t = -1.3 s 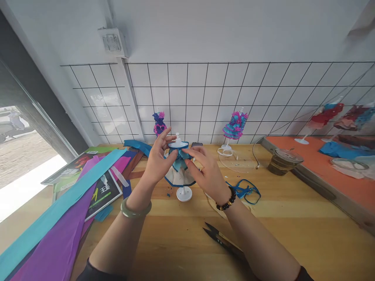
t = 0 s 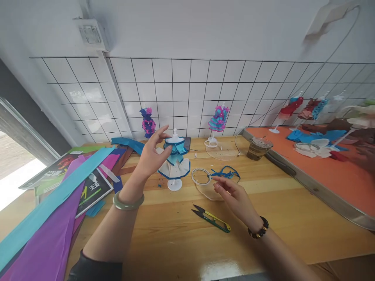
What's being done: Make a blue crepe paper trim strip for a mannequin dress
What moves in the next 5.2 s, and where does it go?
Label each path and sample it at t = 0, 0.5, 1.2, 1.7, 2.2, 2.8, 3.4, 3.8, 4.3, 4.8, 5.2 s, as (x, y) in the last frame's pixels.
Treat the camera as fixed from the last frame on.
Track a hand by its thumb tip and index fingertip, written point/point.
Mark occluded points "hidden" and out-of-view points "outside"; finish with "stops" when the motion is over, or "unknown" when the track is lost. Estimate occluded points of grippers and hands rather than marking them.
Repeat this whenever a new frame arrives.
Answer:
left hand: (170, 147)/(169, 126) (172, 151)/(171, 129) (160, 157)/(157, 139) (165, 149)/(166, 142) (164, 151)/(164, 141) (165, 152)/(167, 151) (165, 154)/(169, 153) (165, 155)/(171, 154) (164, 157)/(173, 153) (162, 156)/(171, 151) (162, 155)/(171, 151)
right hand: (216, 186)/(212, 180) (223, 201)/(217, 194) (222, 208)/(216, 201) (207, 166)/(203, 159) (175, 148)/(176, 133) (173, 151)/(172, 135) (173, 151)/(174, 135) (173, 151)/(174, 135) (173, 152)/(175, 133) (177, 148)/(176, 132) (177, 149)/(178, 131)

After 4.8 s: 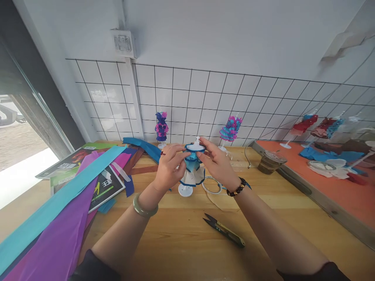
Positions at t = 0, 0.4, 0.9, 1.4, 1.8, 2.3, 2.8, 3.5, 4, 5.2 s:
black and yellow thread snips: (224, 231) (224, 231) (224, 231) (224, 231) (224, 231) (224, 231) (224, 231) (221, 228) (249, 234) (235, 221)
long strip of white tape: (219, 208) (219, 208) (219, 208) (217, 203) (228, 196) (211, 247) (212, 235) (196, 237) (201, 227) (200, 237)
left hand: (181, 159)/(191, 155) (182, 159)/(192, 155) (182, 157)/(189, 153) (204, 182)/(216, 179) (216, 197)/(224, 192) (232, 214)/(225, 225) (227, 225)/(225, 222) (221, 217)/(219, 218) (229, 216)/(228, 213) (225, 210)/(227, 208)
right hand: (198, 153)/(198, 137) (199, 154)/(199, 137) (227, 170)/(227, 159) (223, 205)/(222, 205) (237, 207)/(232, 209) (215, 252)/(213, 254) (195, 264)/(199, 271) (233, 241)/(223, 231) (255, 239)/(247, 231) (240, 226)/(235, 220)

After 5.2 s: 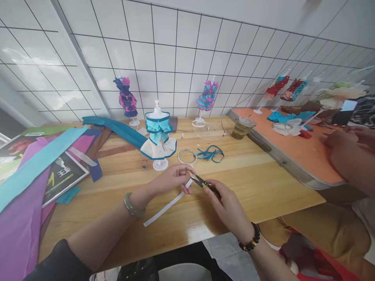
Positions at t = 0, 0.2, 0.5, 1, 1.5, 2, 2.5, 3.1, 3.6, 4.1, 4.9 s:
black and yellow thread snips: (205, 185) (204, 185) (204, 185) (204, 185) (205, 185) (207, 184) (211, 183) (209, 185) (203, 186) (206, 184) (228, 177)
long strip of white tape: (169, 206) (168, 207) (167, 207) (166, 208) (165, 208) (165, 208) (175, 205) (175, 212) (172, 211) (177, 197) (177, 197)
left hand: (193, 178)/(196, 176) (192, 181)/(197, 178) (193, 181)/(197, 177) (191, 184)/(197, 168) (194, 182)/(197, 179) (194, 181)/(196, 180) (191, 180)/(195, 162) (194, 180)/(198, 172) (190, 179)/(192, 181) (186, 166)/(188, 168) (187, 163)/(190, 161)
right hand: (207, 189)/(204, 184) (205, 189)/(202, 184) (205, 189)/(201, 185) (206, 190)/(203, 183) (207, 190)/(204, 184) (207, 190)/(203, 184) (212, 189)/(209, 181) (209, 191)/(206, 183) (203, 192)/(200, 184) (206, 188)/(202, 181) (227, 179)/(225, 175)

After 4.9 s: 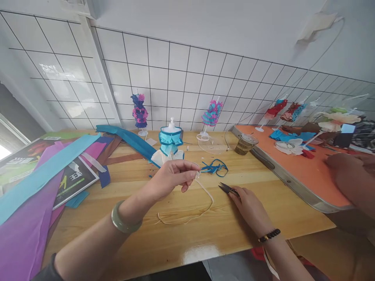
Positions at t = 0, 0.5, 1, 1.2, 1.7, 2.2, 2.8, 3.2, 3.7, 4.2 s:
small snippet of white tape: (198, 173) (200, 160) (186, 144) (184, 134) (176, 135) (169, 140) hidden hidden hidden hidden
left hand: (198, 174)/(200, 172) (199, 158)/(197, 160) (182, 145)/(181, 149) (166, 133)/(164, 132) (166, 139)/(161, 119) (166, 139)/(164, 122) (166, 141)/(170, 126) (166, 141)/(170, 126) stops
right hand: (231, 194)/(230, 190) (209, 171)/(208, 164) (194, 149)/(189, 147) (192, 137)/(189, 137) (182, 140)/(177, 134) (173, 145)/(168, 144) (174, 145)/(170, 144) (176, 146)/(173, 144) stops

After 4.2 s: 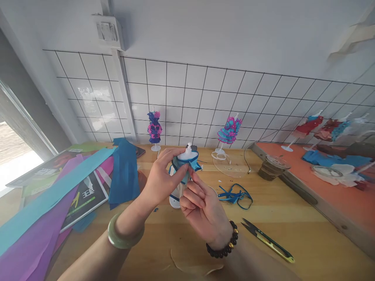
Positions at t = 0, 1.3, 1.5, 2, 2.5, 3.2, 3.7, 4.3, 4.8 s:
right hand: (194, 174)/(193, 171) (201, 162)/(203, 157) (195, 165)/(195, 155) (193, 170)/(201, 155) (197, 173)/(193, 167) (199, 172)/(193, 167) (196, 175)/(189, 166) (190, 178)/(183, 169) (195, 178)/(187, 167)

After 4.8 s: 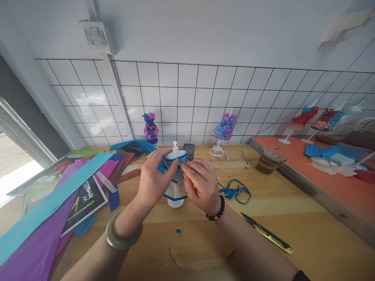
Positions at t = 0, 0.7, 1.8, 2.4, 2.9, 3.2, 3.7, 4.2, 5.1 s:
left hand: (176, 161)/(174, 152) (172, 159)/(176, 150) (174, 161)/(176, 148) (175, 161)/(177, 152) (174, 161)/(175, 148) (174, 160)/(174, 145) (174, 160)/(173, 144) stops
right hand: (188, 175)/(178, 165) (189, 172)/(180, 165) (189, 165)/(182, 162) (188, 166)/(181, 161) (187, 166)/(181, 165) (186, 167)/(181, 163) (188, 165)/(183, 164) (196, 159)/(191, 158) (189, 165)/(182, 160)

